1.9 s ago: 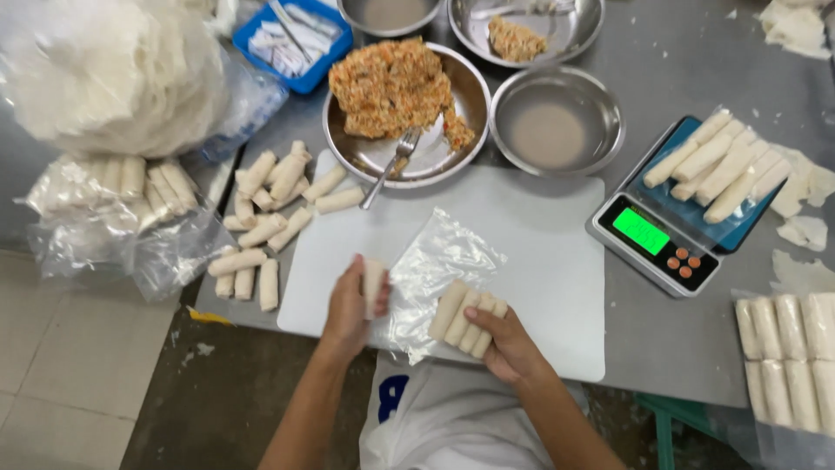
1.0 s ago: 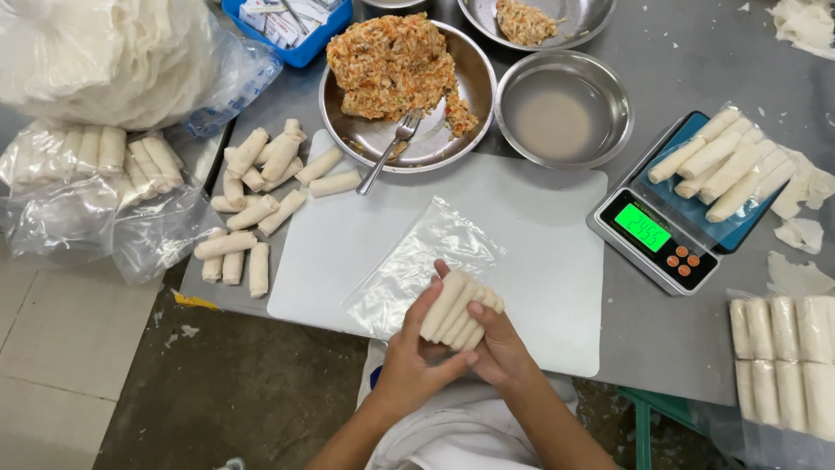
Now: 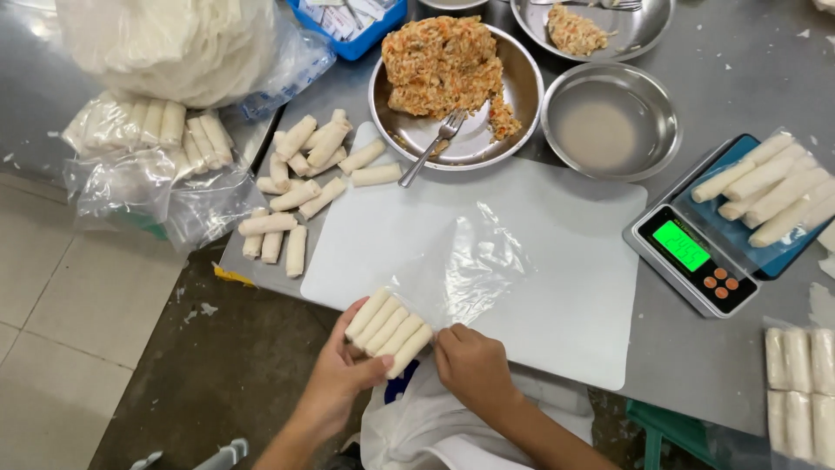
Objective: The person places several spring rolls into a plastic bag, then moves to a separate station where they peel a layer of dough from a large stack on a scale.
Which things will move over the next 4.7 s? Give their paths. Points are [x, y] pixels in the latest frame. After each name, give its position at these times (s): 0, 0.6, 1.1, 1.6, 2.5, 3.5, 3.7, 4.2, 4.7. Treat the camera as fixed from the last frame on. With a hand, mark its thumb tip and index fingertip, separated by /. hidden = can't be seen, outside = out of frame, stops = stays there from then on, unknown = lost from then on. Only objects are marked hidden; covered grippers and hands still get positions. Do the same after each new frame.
bunch of spring rolls: [389, 332] [408, 314] [450, 282] [465, 271] [496, 333] [570, 323] [563, 321] [591, 329] [586, 322]
small clear plastic bag: [457, 274] [477, 279] [468, 264] [463, 303] [498, 345] [525, 325] [517, 323] [559, 328] [556, 319]
single spring roll: [376, 175] [376, 175] [376, 175] [376, 175] [376, 175] [385, 167] [352, 181] [584, 142] [598, 138]
left hand: [393, 363]/[369, 303] [430, 350]/[392, 301] [448, 310]/[423, 272] [456, 294]/[429, 250] [477, 361]/[452, 324] [384, 178]/[370, 161] [348, 157]/[352, 169] [556, 148]/[573, 129] [561, 145]/[587, 143]
right hand: [442, 338]/[451, 357] [433, 323]/[430, 327] [433, 321]/[414, 322] [392, 367]/[403, 382] [457, 364]/[449, 317] [607, 339]/[580, 287] [605, 334]/[575, 285] [635, 347]/[605, 300] [634, 341]/[606, 300]

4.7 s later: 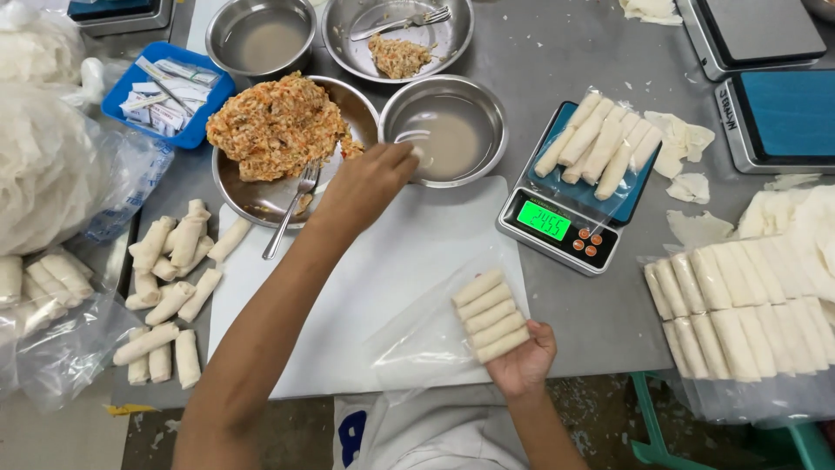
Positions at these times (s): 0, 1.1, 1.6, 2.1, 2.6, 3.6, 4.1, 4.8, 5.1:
bunch of spring rolls: [491, 316] [405, 352] [403, 328] [378, 335] [373, 338] [382, 330] [345, 338] [284, 350] [72, 253]
small clear plastic bag: [441, 333] [357, 375] [361, 362] [349, 376] [346, 374] [362, 372] [345, 387] [259, 374] [55, 303]
single spring roll: [415, 154] [337, 349] [356, 317] [335, 318] [333, 325] [341, 318] hidden hidden hidden
left hand: [394, 168]/[413, 159] [330, 378]/[333, 354] [348, 397]/[358, 400] [348, 387]/[351, 351] [358, 388]/[360, 357] [371, 391]/[383, 376] [344, 382]/[353, 362] [292, 363]/[281, 349] [98, 270]/[66, 250]
right hand: [534, 320]/[503, 288] [436, 347]/[412, 307] [309, 375]/[324, 369] [358, 298]/[359, 292] [354, 322]/[336, 307] [378, 421]/[389, 417] [331, 375]/[309, 322] [434, 349]/[420, 325] [424, 349]/[419, 326]

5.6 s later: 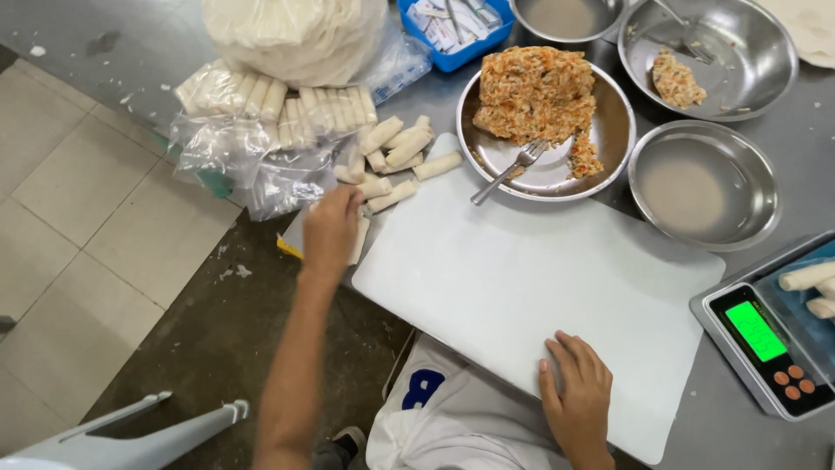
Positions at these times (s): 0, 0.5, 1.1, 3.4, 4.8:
large translucent plastic bag: [294, 37] [294, 37] [294, 37] outside outside
left hand: [355, 202]/[359, 196] [391, 215]/[381, 237] [487, 219]/[492, 193] outside [102, 35]/[112, 29]
right hand: [545, 365]/[548, 345] [543, 364]/[546, 344] [546, 363]/[547, 349] [504, 345]/[497, 335] [471, 295]/[458, 290]

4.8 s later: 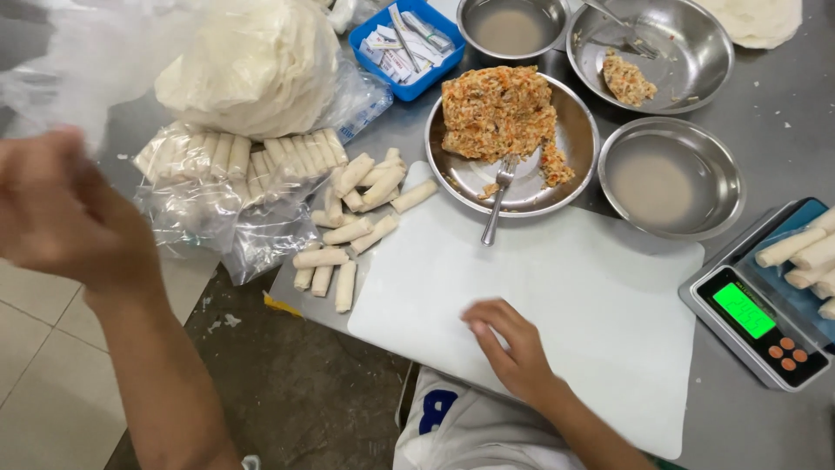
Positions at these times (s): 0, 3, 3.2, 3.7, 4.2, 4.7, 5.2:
large translucent plastic bag: [85, 65] [267, 120] stops
stack of round dough wrappers: [250, 65] [482, 270] [555, 333] [619, 438] [678, 430] [720, 400] [722, 396]
left hand: [64, 149]/[71, 136] [384, 243]/[412, 221] [494, 301]/[516, 276] [625, 364]/[614, 397] [692, 362]/[672, 350] [729, 326]/[720, 305] [655, 365]/[674, 368]
right hand: [477, 324]/[463, 320] [594, 356]/[548, 294] [622, 364]/[612, 340] [745, 453]/[686, 445] [790, 447]/[759, 441] outside/[826, 435] [653, 412]/[675, 397]

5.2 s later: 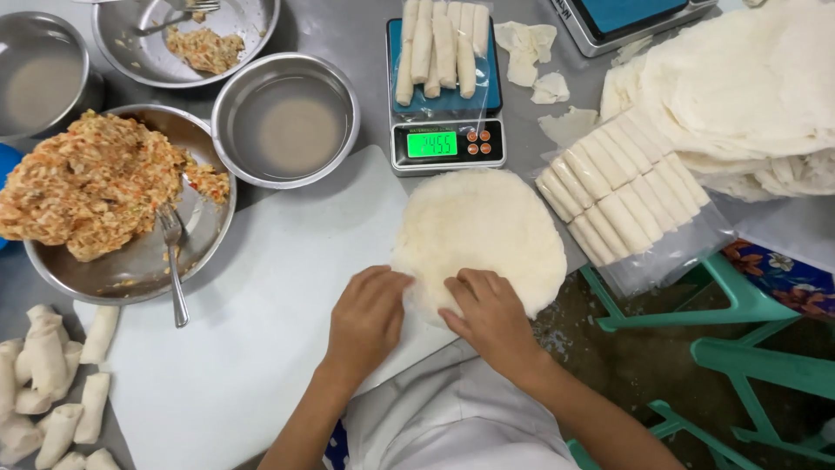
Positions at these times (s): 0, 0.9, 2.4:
single thin dough wrapper: [480, 244] [468, 250] [325, 389]
left hand: [397, 288]/[409, 277] [447, 306]/[457, 276] [268, 381]/[271, 380]
right hand: [442, 309]/[447, 283] [449, 253]/[463, 251] [368, 322]/[380, 348]

